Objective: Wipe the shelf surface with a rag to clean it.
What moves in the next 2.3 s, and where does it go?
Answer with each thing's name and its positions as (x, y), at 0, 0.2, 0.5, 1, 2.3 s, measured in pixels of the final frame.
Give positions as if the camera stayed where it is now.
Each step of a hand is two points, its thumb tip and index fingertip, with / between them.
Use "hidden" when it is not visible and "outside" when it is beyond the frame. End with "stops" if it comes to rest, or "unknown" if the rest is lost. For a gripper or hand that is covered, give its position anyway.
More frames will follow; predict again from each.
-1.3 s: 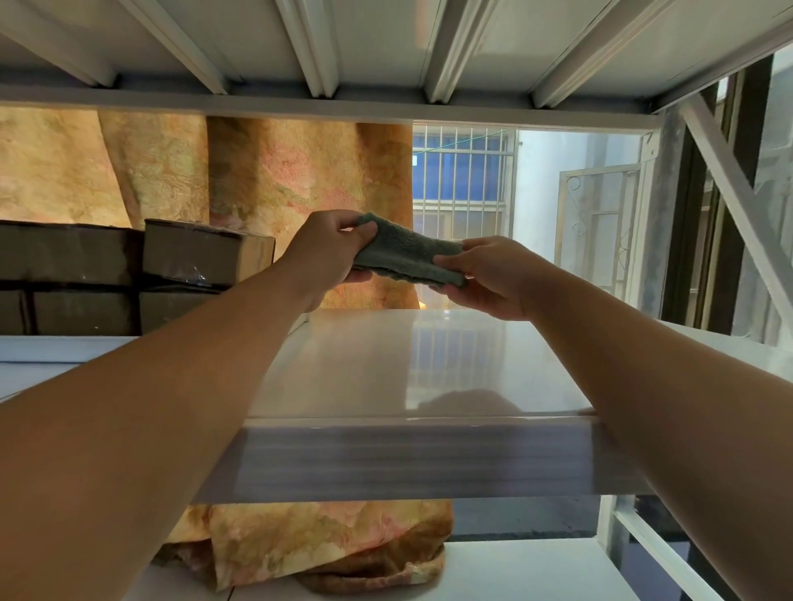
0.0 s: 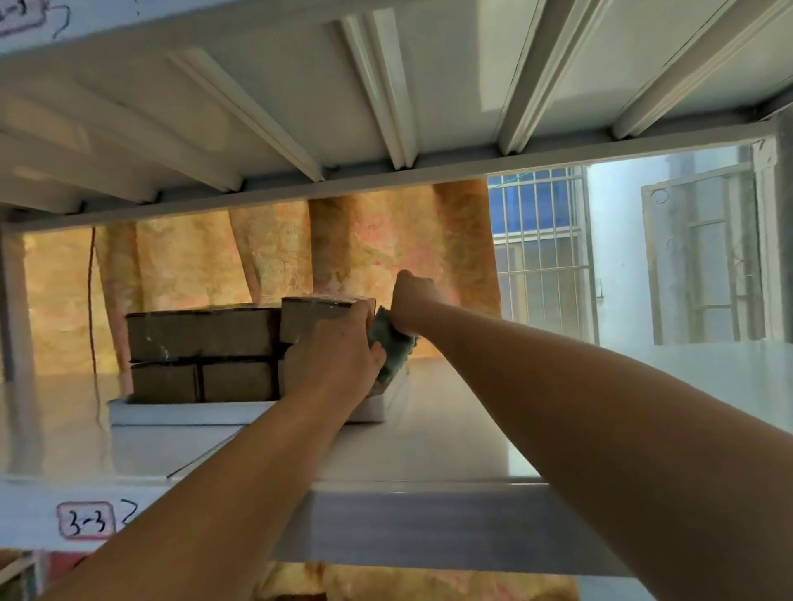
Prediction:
dark green rag: (392, 347) (388, 364) (386, 371) hidden hidden
left hand: (380, 336)/(372, 316) (373, 348)/(372, 338) (362, 361)/(367, 352) (381, 347)/(377, 364) (398, 384)/(389, 372)
right hand: (398, 314)/(402, 303) (389, 335)/(389, 330) (387, 336)/(395, 349) (391, 354)/(391, 362) (394, 366)/(389, 366)

